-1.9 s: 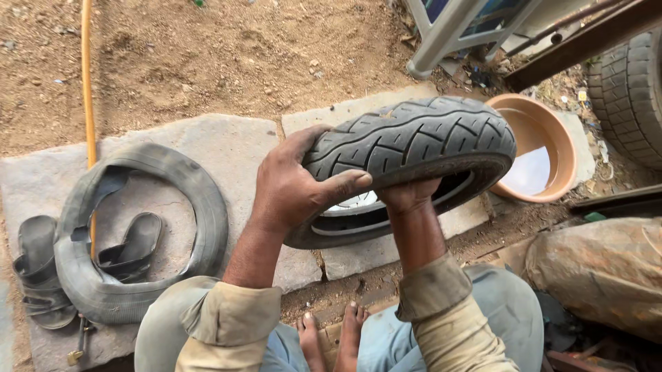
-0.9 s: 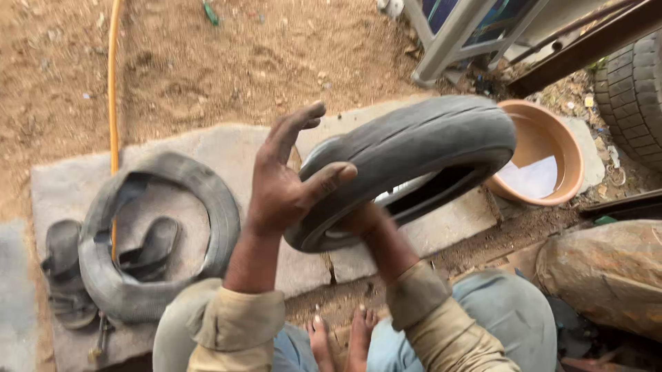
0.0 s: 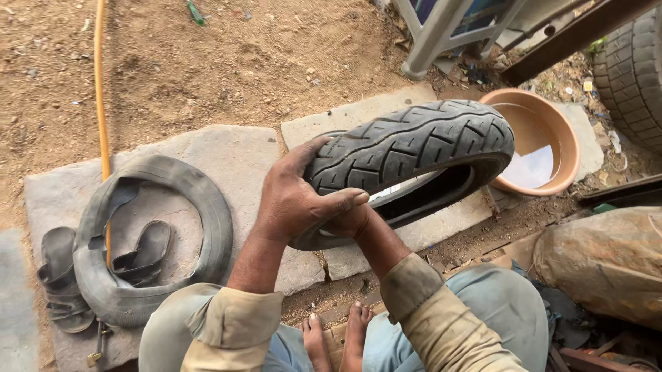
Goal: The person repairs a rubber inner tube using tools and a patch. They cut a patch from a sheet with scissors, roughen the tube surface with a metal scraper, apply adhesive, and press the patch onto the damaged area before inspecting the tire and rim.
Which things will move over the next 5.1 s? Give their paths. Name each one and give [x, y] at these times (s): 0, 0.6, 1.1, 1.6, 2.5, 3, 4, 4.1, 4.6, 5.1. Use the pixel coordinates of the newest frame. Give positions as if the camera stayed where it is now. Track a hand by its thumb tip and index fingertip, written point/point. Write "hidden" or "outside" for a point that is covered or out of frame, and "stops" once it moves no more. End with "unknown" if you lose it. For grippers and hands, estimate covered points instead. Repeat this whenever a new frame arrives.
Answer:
black scooter tire: [403, 167] [397, 168] [407, 172] [405, 165] [395, 159] [372, 173] [362, 198] [366, 168] [359, 172] [348, 172]
left hand: [357, 198]/[327, 141] [366, 200]/[328, 132] [375, 206]/[337, 135] [382, 198]/[338, 123] [379, 191]/[328, 124] [330, 189]/[299, 128] [233, 168]/[256, 205] [229, 166]/[258, 217] [223, 174]/[259, 226] [270, 175]/[258, 167]
right hand: [314, 204]/[298, 186] [437, 137]/[393, 115] [399, 148]/[349, 135] [379, 154]/[339, 142] [299, 226]/[296, 208] [415, 202]/[418, 195] [495, 144]/[464, 151] [502, 137]/[472, 158] [496, 139]/[466, 172] [452, 152]/[437, 157]

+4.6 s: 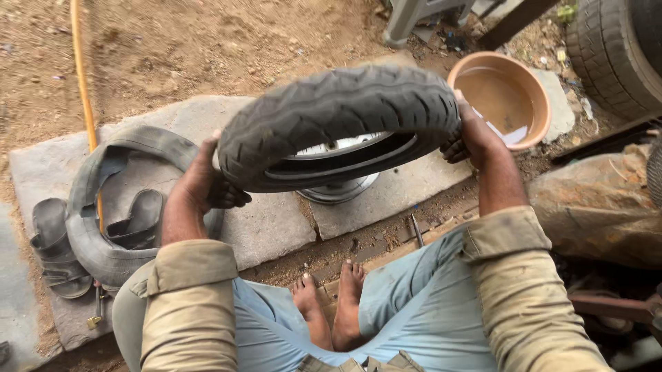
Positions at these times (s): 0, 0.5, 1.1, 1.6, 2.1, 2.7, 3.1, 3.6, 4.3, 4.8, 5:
black scooter tire: [339, 128] [331, 133] [326, 142] [329, 139] [329, 138] [329, 138] [317, 144] [335, 145] [335, 143] [333, 145] [340, 142]
metal tire lever: [417, 231] [417, 231] [417, 231] [417, 231] [417, 231] [417, 231] [417, 231] [426, 244] [454, 136] [437, 112] [411, 133]
left hand: [211, 129]/[248, 184] [256, 133]/[245, 131] [268, 158]/[260, 155] [268, 155]/[257, 154] [270, 155]/[253, 152] [270, 156]/[255, 153] [265, 160]/[254, 158] [281, 163]/[259, 153] [285, 152]/[263, 150] [313, 148]/[292, 141] [295, 137]/[279, 132]
right hand: [465, 92]/[440, 128] [427, 110]/[415, 119] [397, 143]/[400, 138] [398, 140]/[399, 133] [399, 138]/[406, 130] [399, 139]/[404, 131] [419, 163]/[417, 164] [426, 235]/[433, 234] [437, 134]/[439, 137] [431, 137]/[442, 133] [421, 153]/[431, 155]

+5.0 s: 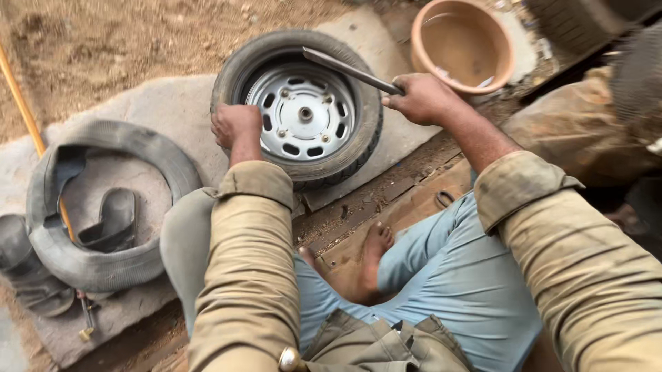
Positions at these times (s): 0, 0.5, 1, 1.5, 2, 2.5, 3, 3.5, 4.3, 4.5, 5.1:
black scooter tire: [297, 107] [298, 106] [299, 119] [293, 125] [292, 120] [290, 120] [290, 117] [280, 115] [292, 120] [299, 122] [306, 130]
silver wheel rim: [303, 114] [303, 114] [303, 114] [303, 114] [303, 114] [303, 114] [303, 114] [303, 114] [303, 114] [303, 114] [304, 130]
metal tire lever: [367, 79] [350, 5] outside outside [257, 26] [247, 38] [245, 59] [222, 67] [295, 83] [303, 76] [324, 94]
left hand: [246, 110]/[227, 107] [247, 114]/[192, 93] [248, 132]/[196, 114] [250, 136]/[201, 125] [246, 128]/[200, 121] [247, 134]/[202, 130] [243, 130]/[199, 129] [239, 128]/[198, 127] [249, 127]/[205, 121] [260, 142]/[216, 134] [273, 168]/[219, 150]
right hand: [383, 101]/[393, 102] [360, 74]/[377, 80] [336, 47]/[351, 59] [309, 1]/[295, 39] [280, 59]/[284, 91] [272, 72]/[283, 105] [266, 86]/[282, 116] [262, 103]/[279, 122] [316, 118]/[324, 139] [320, 115]/[323, 136] [334, 120]/[333, 127]

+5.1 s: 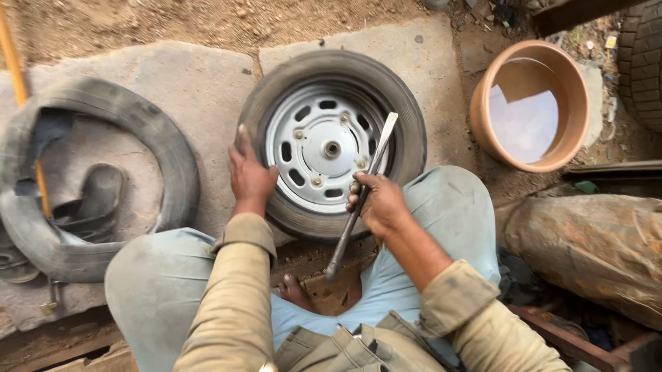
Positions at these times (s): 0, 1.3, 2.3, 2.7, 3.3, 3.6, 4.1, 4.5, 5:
black scooter tire: [331, 145] [329, 131] [329, 134] [326, 135] [326, 135] [324, 136] [325, 134] [327, 144] [332, 135]
silver wheel rim: [329, 149] [327, 144] [327, 144] [327, 144] [327, 144] [327, 144] [327, 144] [327, 144] [335, 136]
metal tire lever: [362, 194] [364, 141] [343, 135] [358, 146] [368, 175] [366, 173] [368, 255] [370, 244] [335, 209]
left hand: [281, 168]/[232, 128] [266, 142]/[225, 112] [269, 143]/[226, 112] [267, 145]/[225, 115] [270, 142]/[225, 113] [267, 141]/[225, 112] [277, 139]/[231, 114] [276, 135]/[235, 106] [284, 142]/[235, 128]
right hand: [363, 166]/[358, 170] [353, 160]/[375, 146] [340, 157]/[355, 137] [342, 174]/[366, 155] [357, 184]/[366, 180] [389, 174]/[394, 173] [382, 278]/[381, 257] [379, 259]/[371, 243] [334, 212]/[333, 216]

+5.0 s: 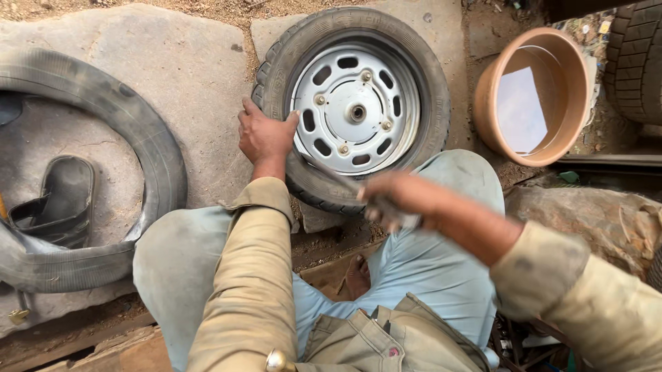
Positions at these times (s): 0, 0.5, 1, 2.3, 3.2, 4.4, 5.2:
black scooter tire: [352, 110] [352, 103] [345, 112] [335, 125] [334, 130] [337, 131] [338, 122]
silver wheel rim: [355, 112] [354, 106] [349, 113] [339, 132] [339, 132] [339, 132] [344, 127]
metal tire lever: [364, 193] [314, 220] [328, 209] [364, 135] [349, 140] [314, 259] [319, 218]
left hand: [299, 116]/[242, 98] [297, 111]/[242, 87] [292, 106]/[237, 77] [278, 114]/[223, 88] [277, 118]/[223, 93] [292, 114]/[237, 86] [286, 117]/[230, 100]
right hand: [364, 197]/[360, 200] [316, 255]/[322, 248] [322, 233]/[320, 231] [376, 139]/[393, 126] [360, 144]/[377, 129] [308, 284]/[308, 270] [310, 226]/[306, 226]

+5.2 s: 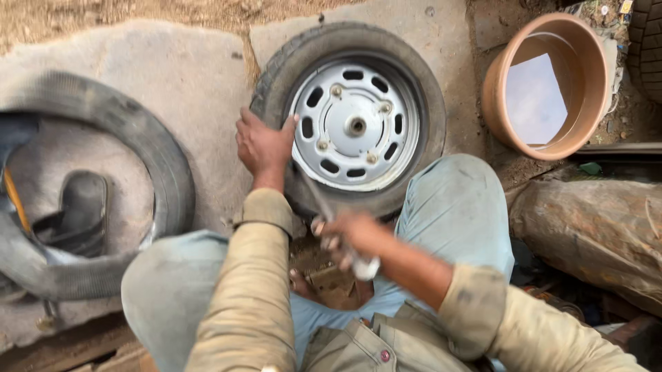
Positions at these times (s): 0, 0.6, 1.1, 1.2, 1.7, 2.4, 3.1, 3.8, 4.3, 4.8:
black scooter tire: [348, 122] [355, 126] [344, 127] [344, 128] [343, 128] [340, 131] stops
metal tire lever: [331, 219] [298, 246] [371, 158] [396, 134] [377, 138] [359, 134] [362, 131] [355, 129] [388, 188] [354, 267]
left hand: [295, 119]/[240, 105] [298, 120]/[238, 104] [289, 131]/[237, 110] [288, 131]/[236, 111] [285, 133]/[233, 113] [284, 137]/[231, 118] [285, 136]/[231, 119] [283, 137]/[230, 118] [287, 132]/[236, 113] [293, 125]/[239, 107]
right hand: [322, 227]/[318, 228] [295, 284]/[300, 269] [399, 162]/[403, 163] [408, 139]/[413, 134] [375, 150]/[400, 131] [363, 144]/[382, 119] [364, 144]/[384, 118] [354, 146]/[375, 119] [406, 192]/[411, 185] [349, 276]/[351, 268]

